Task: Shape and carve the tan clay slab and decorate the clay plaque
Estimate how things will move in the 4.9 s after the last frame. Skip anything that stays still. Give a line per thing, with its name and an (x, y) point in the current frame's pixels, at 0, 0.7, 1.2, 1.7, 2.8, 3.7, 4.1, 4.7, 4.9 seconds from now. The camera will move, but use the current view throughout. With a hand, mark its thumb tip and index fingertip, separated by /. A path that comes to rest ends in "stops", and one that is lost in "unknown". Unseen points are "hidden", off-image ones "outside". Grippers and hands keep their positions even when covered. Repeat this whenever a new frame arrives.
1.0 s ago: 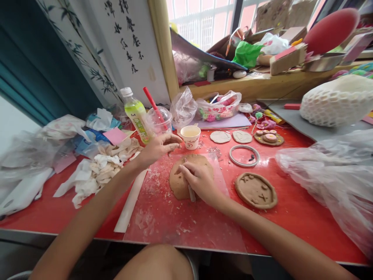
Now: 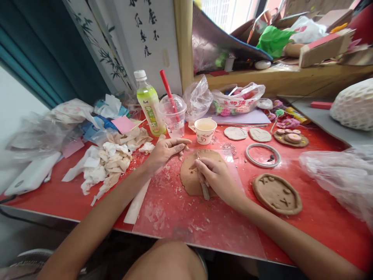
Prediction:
left hand: (187, 146)/(190, 144) (188, 147)/(190, 149) (189, 148)/(190, 147) (189, 145)/(187, 156) (198, 159)/(195, 156) (198, 161)/(197, 158) (192, 163)/(194, 162) (192, 163)/(195, 158) (194, 164)/(191, 159)
right hand: (197, 160)/(199, 176) (196, 160)/(198, 176) (197, 160)/(203, 177) (197, 158)/(203, 176) (192, 164)/(191, 168) (197, 160)/(200, 169) (197, 161)/(197, 170) (202, 154)/(200, 165) (205, 150)/(201, 163)

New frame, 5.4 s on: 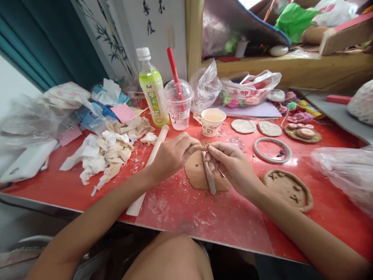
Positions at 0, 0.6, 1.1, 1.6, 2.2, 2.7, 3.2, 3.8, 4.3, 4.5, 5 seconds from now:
left hand: (199, 148)/(196, 148) (199, 151)/(194, 152) (200, 151)/(193, 152) (200, 153)/(193, 153) (201, 152)/(195, 153) (206, 168)/(203, 168) (203, 168)/(201, 172) (201, 166)/(195, 170) (201, 164)/(195, 170) stops
right hand: (208, 147)/(207, 155) (207, 149)/(206, 153) (205, 149)/(209, 160) (207, 147)/(212, 158) (212, 142)/(216, 157) (199, 170)/(194, 172) (186, 184)/(179, 170) (189, 181)/(181, 167) (190, 180)/(181, 167) (194, 174)/(183, 163) (194, 175)/(184, 164)

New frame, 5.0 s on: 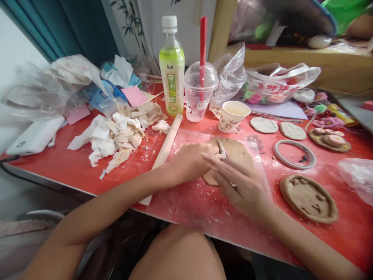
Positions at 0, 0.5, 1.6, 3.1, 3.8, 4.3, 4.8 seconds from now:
left hand: (216, 158)/(211, 163) (214, 146)/(205, 153) stops
right hand: (216, 171)/(205, 157) (219, 206)/(206, 191) (214, 209)/(202, 195) (217, 211)/(203, 194) (216, 208)/(204, 192) stops

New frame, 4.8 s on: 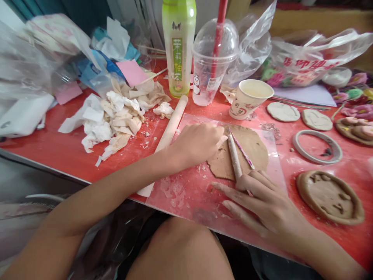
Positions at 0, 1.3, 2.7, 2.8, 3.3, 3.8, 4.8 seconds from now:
left hand: (225, 136)/(214, 142) (223, 137)/(214, 144) (235, 136)/(218, 138) (232, 134)/(218, 137) (230, 135)/(218, 138) (230, 135)/(218, 138) (224, 134)/(211, 140)
right hand: (226, 201)/(213, 184) (229, 205)/(215, 192) (246, 162)/(237, 162) (233, 185)/(222, 179) (223, 192)/(223, 191) (223, 191)/(220, 193) (337, 195)/(337, 198)

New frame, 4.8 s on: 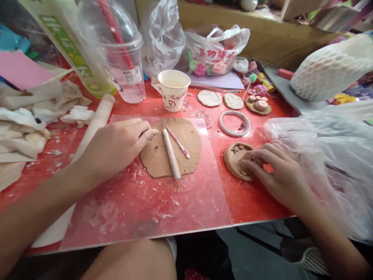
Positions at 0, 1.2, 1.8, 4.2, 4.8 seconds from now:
right hand: (246, 161)/(247, 163) (240, 165)/(240, 166) (245, 168)/(241, 168) (249, 176)/(241, 168) (247, 176)/(240, 167)

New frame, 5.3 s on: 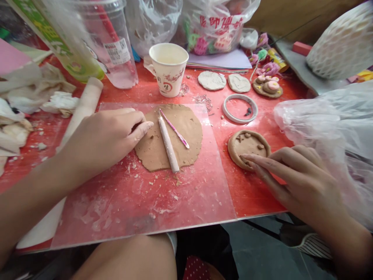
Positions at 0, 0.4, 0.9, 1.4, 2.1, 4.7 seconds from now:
right hand: (255, 169)/(247, 159) (255, 168)/(249, 160) (252, 163)/(252, 163) (252, 161)/(251, 160) (251, 161)/(248, 158) (247, 164)/(239, 153)

